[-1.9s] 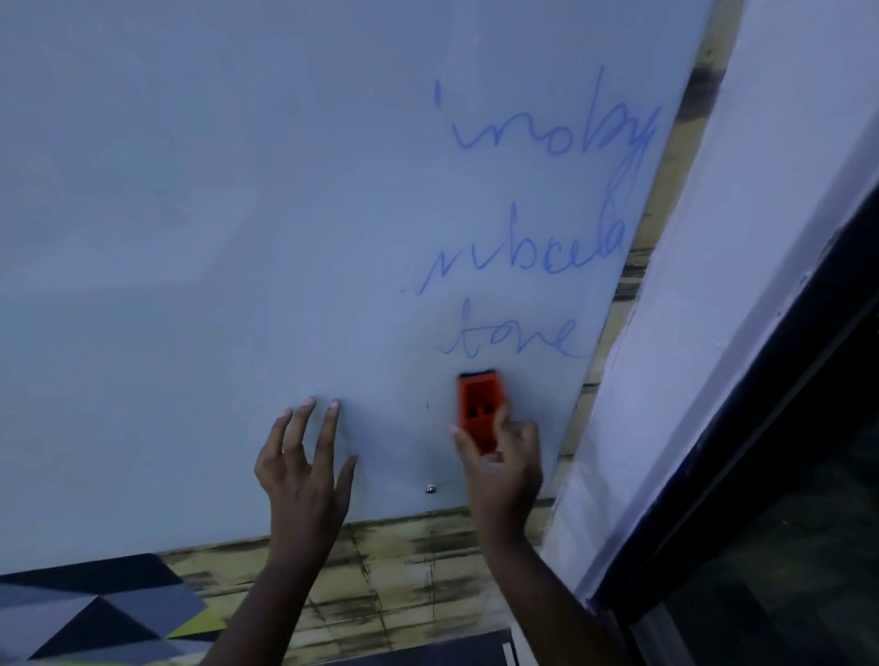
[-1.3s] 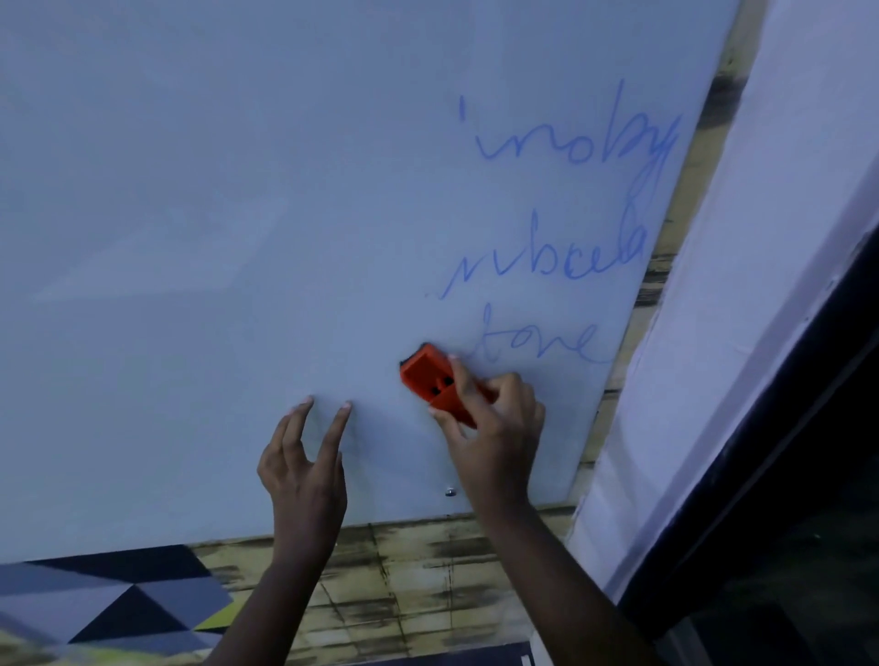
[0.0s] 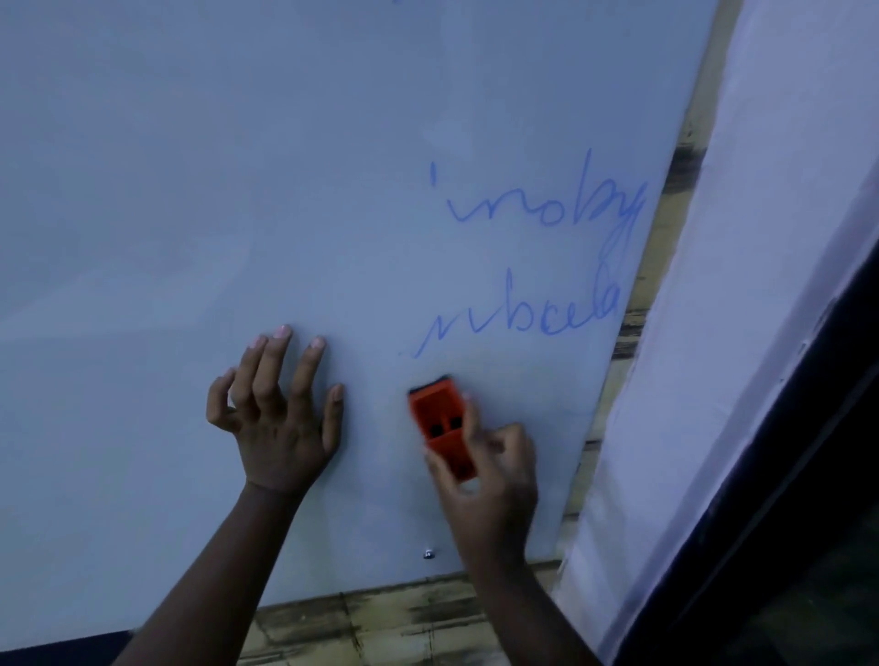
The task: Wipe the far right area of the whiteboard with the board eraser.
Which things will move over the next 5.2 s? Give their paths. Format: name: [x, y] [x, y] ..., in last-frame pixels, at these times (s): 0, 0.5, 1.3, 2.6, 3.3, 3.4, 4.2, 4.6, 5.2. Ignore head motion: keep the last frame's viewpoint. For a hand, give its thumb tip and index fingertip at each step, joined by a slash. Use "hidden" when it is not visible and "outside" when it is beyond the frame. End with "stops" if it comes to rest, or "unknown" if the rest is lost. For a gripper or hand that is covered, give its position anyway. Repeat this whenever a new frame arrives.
red board eraser: [445, 430] [564, 416] [391, 398] [579, 274] [346, 256] [357, 235] [590, 56] outside outside
left hand: [325, 380]/[300, 338] [324, 383]/[298, 342] [327, 385]/[297, 340] [257, 269]/[213, 209] [263, 264]/[201, 186] [261, 266]/[200, 190] [156, 54]/outside [167, 54]/outside [162, 53]/outside
right hand: [433, 448]/[473, 397] [540, 423]/[599, 398] [378, 416]/[420, 351] [556, 269]/[618, 237] [313, 278]/[376, 200] [321, 256]/[389, 178] [561, 17]/[643, 5] [182, 20]/outside outside

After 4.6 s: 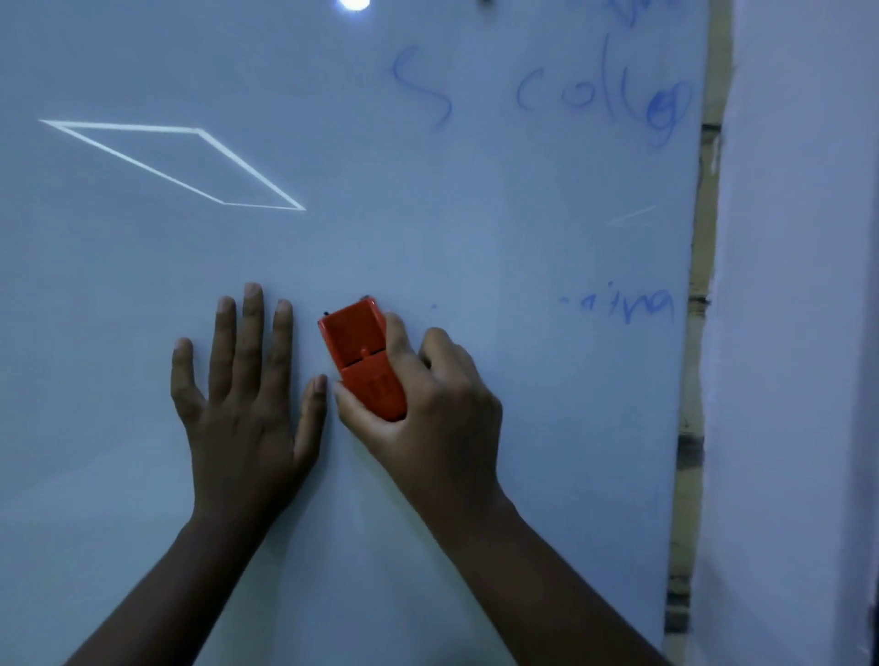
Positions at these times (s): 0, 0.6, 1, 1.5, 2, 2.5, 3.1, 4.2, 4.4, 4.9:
red board eraser: [368, 361] [679, 336] [440, 280] [558, 141] [532, 99] [430, 85] [691, 2] outside outside outside
left hand: [310, 378]/[264, 304] [307, 379]/[266, 307] [283, 313]/[263, 253] [288, 129]/[257, 52] [298, 136]/[266, 56] [296, 135]/[265, 50] [404, 82]/[357, 3] [415, 89]/[352, 6] [417, 85]/[343, 3] [397, 125]/[338, 37]
right hand: [336, 380]/[393, 312] [668, 311]/[704, 364] [416, 286]/[465, 227] [548, 129]/[603, 87] [503, 82]/[565, 46] [413, 86]/[464, 14] outside outside outside outside

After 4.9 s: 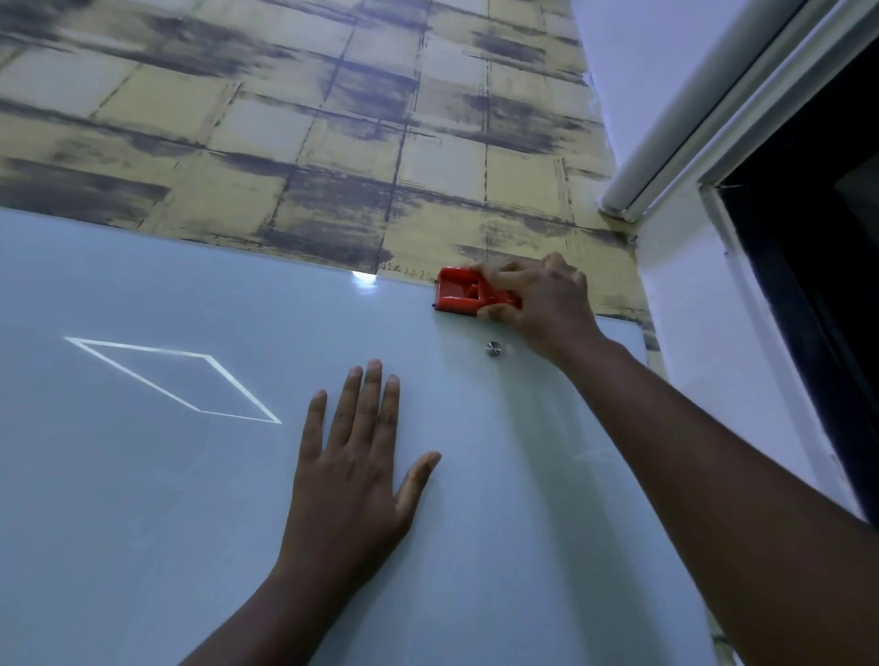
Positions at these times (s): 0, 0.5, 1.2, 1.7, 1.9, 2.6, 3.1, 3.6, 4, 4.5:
red board eraser: [477, 293] [423, 309] [479, 427] [595, 554] outside outside outside outside outside outside
left hand: [422, 448]/[381, 378] [414, 460]/[378, 390] [398, 502]/[368, 425] outside/[284, 571] outside unknown
right hand: [476, 303]/[472, 259] [433, 316]/[427, 268] [477, 456]/[509, 409] [585, 589]/[626, 559] outside outside outside outside outside outside

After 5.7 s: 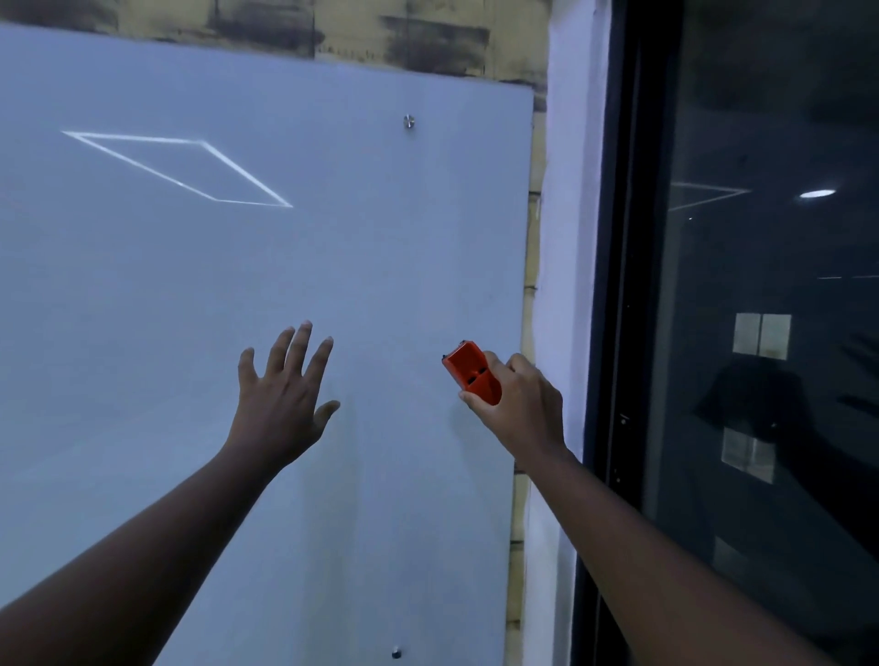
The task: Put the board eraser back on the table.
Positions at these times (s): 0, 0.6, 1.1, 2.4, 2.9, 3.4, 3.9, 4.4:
red board eraser: [474, 375] [358, 399] [16, 459] hidden hidden hidden hidden hidden
left hand: [324, 411]/[313, 347] [249, 440]/[226, 370] outside unknown
right hand: [462, 392]/[490, 354] [345, 420]/[374, 377] outside/[24, 440] unknown

